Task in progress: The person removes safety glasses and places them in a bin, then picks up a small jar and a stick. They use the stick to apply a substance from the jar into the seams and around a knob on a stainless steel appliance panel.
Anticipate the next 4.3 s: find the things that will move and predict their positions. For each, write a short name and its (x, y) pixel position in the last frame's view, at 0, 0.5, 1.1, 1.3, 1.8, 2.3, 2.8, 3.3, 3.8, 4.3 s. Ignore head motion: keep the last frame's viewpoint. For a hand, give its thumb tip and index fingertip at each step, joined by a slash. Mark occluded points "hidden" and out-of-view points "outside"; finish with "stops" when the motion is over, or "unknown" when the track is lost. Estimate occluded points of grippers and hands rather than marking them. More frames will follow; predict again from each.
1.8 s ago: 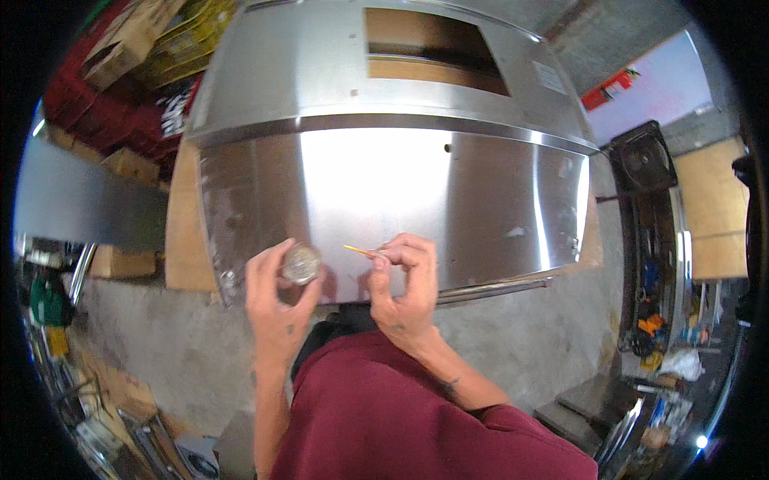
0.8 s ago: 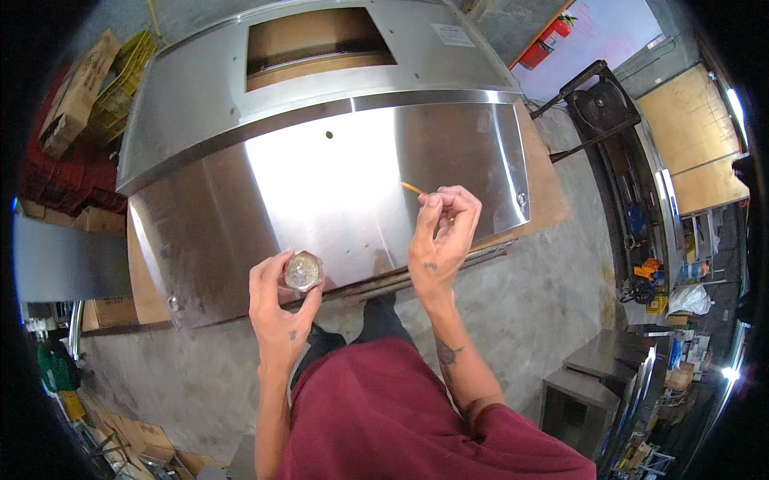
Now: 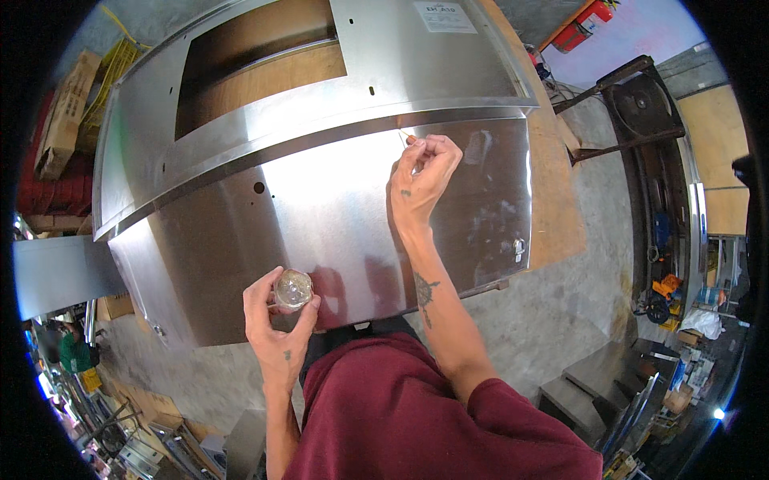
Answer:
small round jar: (292, 288) (283, 294) (282, 297) (282, 297) (286, 294) (317, 286) (324, 287) (324, 287) (322, 291) (325, 319)
thin yellow stick: (407, 137) (407, 135) (407, 136) (407, 134) (473, 152) (518, 127) (516, 124) (516, 124) (519, 137) (435, 283)
left hand: (313, 301)/(280, 271) (302, 307)/(271, 277) (301, 310)/(269, 280) (302, 309)/(269, 279) (304, 308)/(274, 278) (330, 301)/(307, 267) (338, 300)/(313, 268) (337, 302)/(313, 269) (337, 305)/(312, 273) (342, 335)/(316, 302)
right hand: (414, 143)/(422, 143) (413, 143)/(422, 144) (413, 141)/(422, 143) (413, 142)/(422, 143) (478, 160)/(483, 161) (522, 134)/(528, 136) (521, 131)/(526, 135) (523, 130)/(527, 134) (526, 144)/(529, 147) (449, 290)/(453, 287)

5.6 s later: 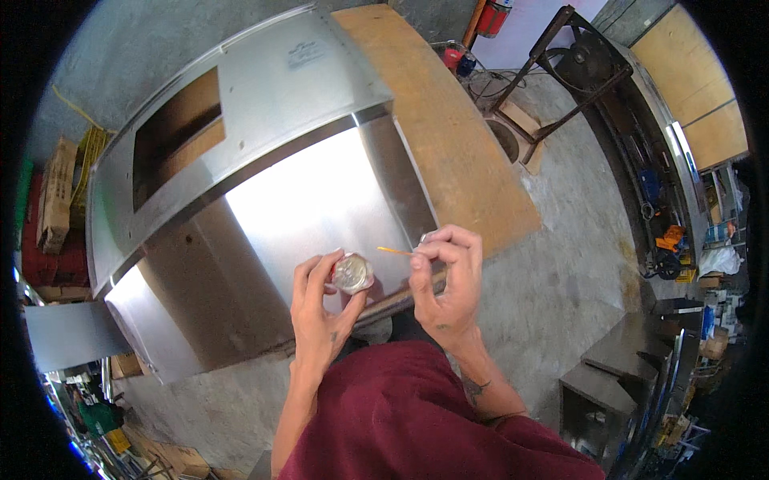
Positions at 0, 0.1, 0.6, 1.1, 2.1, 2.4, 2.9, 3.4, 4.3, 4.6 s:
small round jar: (351, 272) (365, 249) (381, 224) (381, 216) (387, 215) (387, 214) (388, 214) (388, 214) (383, 222) (375, 259)
thin yellow stick: (400, 252) (438, 194) (402, 118) (381, 111) (375, 113) (375, 114) (376, 113) (374, 114) (437, 158) (459, 215)
left hand: (360, 290)/(339, 254) (377, 266)/(354, 230) (400, 236)/(367, 209) (400, 227)/(366, 202) (406, 225)/(370, 201) (406, 225)/(370, 200) (406, 225)/(372, 200) (407, 225)/(371, 200) (401, 233)/(370, 207) (394, 269)/(363, 243)
right hand: (412, 255)/(419, 245) (451, 200)/(455, 195) (411, 119)/(407, 123) (389, 110)/(385, 116) (385, 111)/(381, 116) (384, 112)/(381, 116) (384, 112)/(381, 117) (384, 113)/(380, 117) (448, 158)/(445, 159) (474, 214)/(471, 212)

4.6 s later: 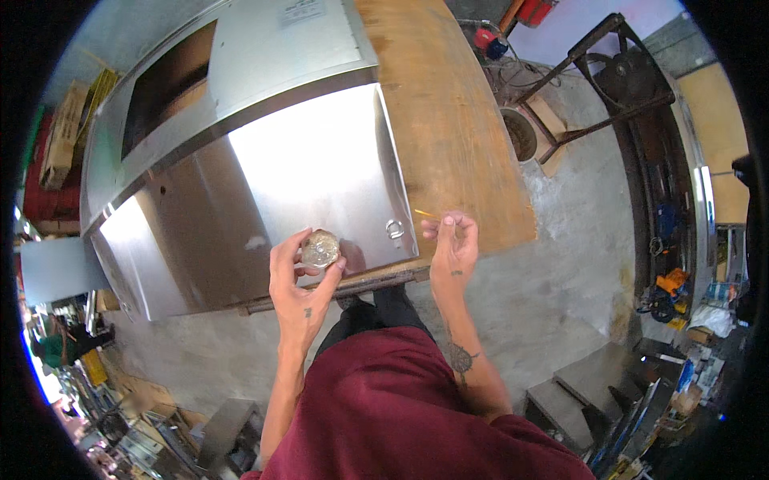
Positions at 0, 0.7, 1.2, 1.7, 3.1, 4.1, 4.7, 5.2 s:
small round jar: (318, 250) (359, 278) (415, 284) (405, 317) (390, 366) stops
thin yellow stick: (429, 215) (369, 276) (419, 276) (426, 224) (401, 234) stops
left hand: (337, 264)/(309, 231) (377, 287)/(337, 274) (428, 286)/(392, 280) (422, 311)/(383, 319) (405, 358)/(373, 372) stops
right hand: (446, 218)/(445, 214) (377, 276)/(375, 262) (427, 275)/(422, 263) (437, 222)/(436, 215) (405, 233)/(406, 224) stops

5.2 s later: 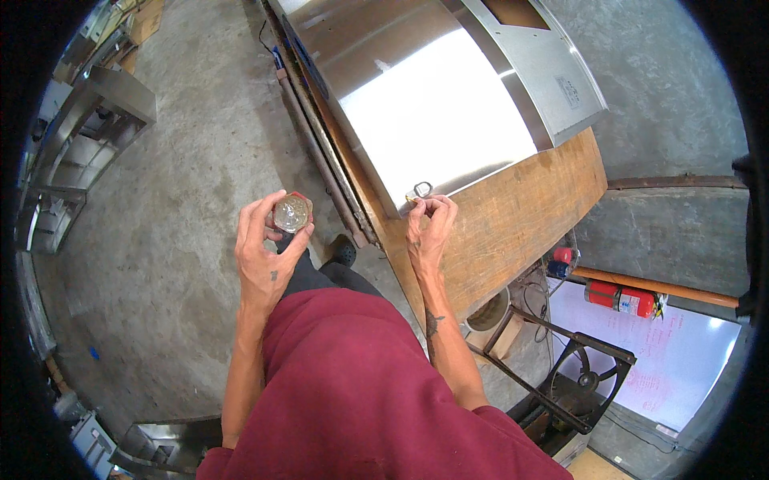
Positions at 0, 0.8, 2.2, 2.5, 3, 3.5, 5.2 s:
small round jar: (292, 212) (294, 212) (330, 216) (346, 216) (338, 215) (328, 220) (327, 222)
thin yellow stick: (415, 199) (415, 200) (391, 211) (359, 210) (447, 189) (438, 189) (436, 192)
left hand: (306, 228)/(284, 191) (307, 228)/(286, 192) (340, 233)/(323, 192) (351, 235)/(341, 192) (345, 233)/(333, 191) (335, 237)/(322, 197) (333, 237)/(320, 197)
right hand: (418, 204)/(426, 202) (418, 204)/(427, 202) (407, 219)/(413, 214) (366, 219)/(373, 207) (448, 196)/(454, 196) (445, 190)/(450, 192) (442, 193)/(445, 195)

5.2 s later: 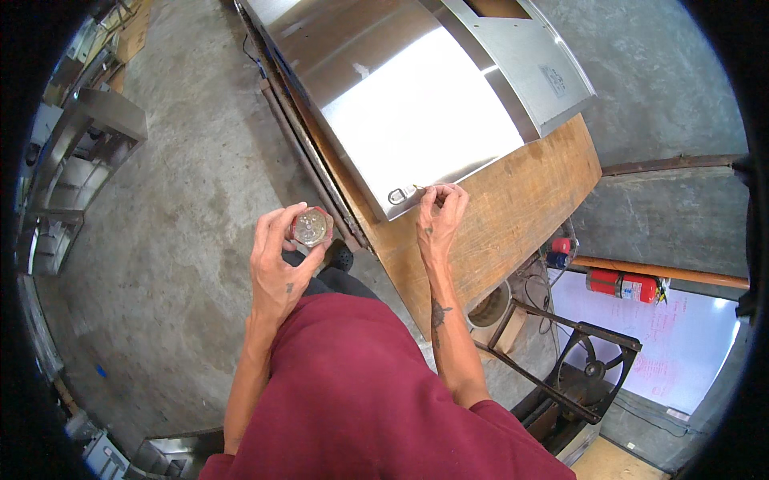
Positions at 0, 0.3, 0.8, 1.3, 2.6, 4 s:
small round jar: (311, 228) (311, 224) (310, 224) (311, 223) (311, 223) (335, 234)
thin yellow stick: (423, 188) (423, 184) (423, 185) (423, 186) (422, 186) (403, 184)
left hand: (319, 242)/(302, 204) (319, 237)/(303, 200) (320, 238)/(302, 200) (319, 238)/(302, 200) (320, 238)/(303, 201) (351, 238)/(313, 212)
right hand: (429, 189)/(432, 190) (429, 186)/(434, 187) (431, 186)/(434, 187) (431, 187)/(435, 187) (430, 187)/(435, 188) (420, 181)/(416, 179)

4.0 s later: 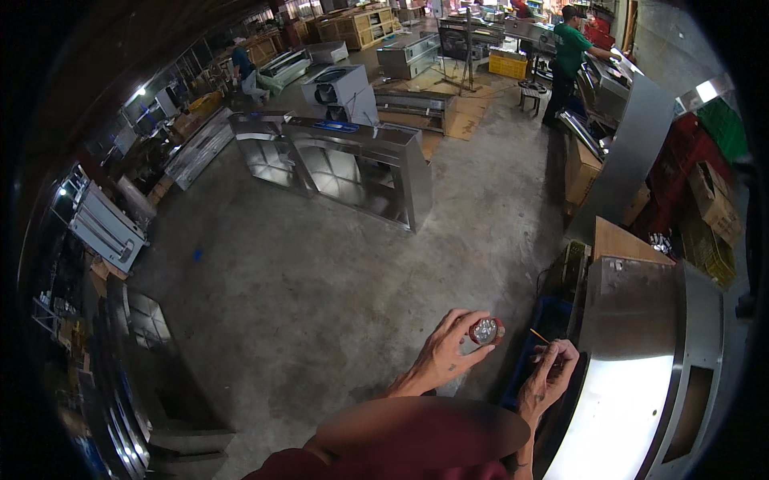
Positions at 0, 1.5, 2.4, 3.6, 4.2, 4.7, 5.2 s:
small round jar: (485, 330) (598, 230) (586, 233) stops
thin yellow stick: (542, 337) (608, 223) (611, 290) stops
left hand: (490, 341)/(488, 307) (592, 241)/(599, 216) (587, 244)/(586, 223) (582, 243)/(580, 222) stops
right hand: (552, 342)/(551, 340) (608, 229)/(615, 221) (612, 293)/(619, 293) stops

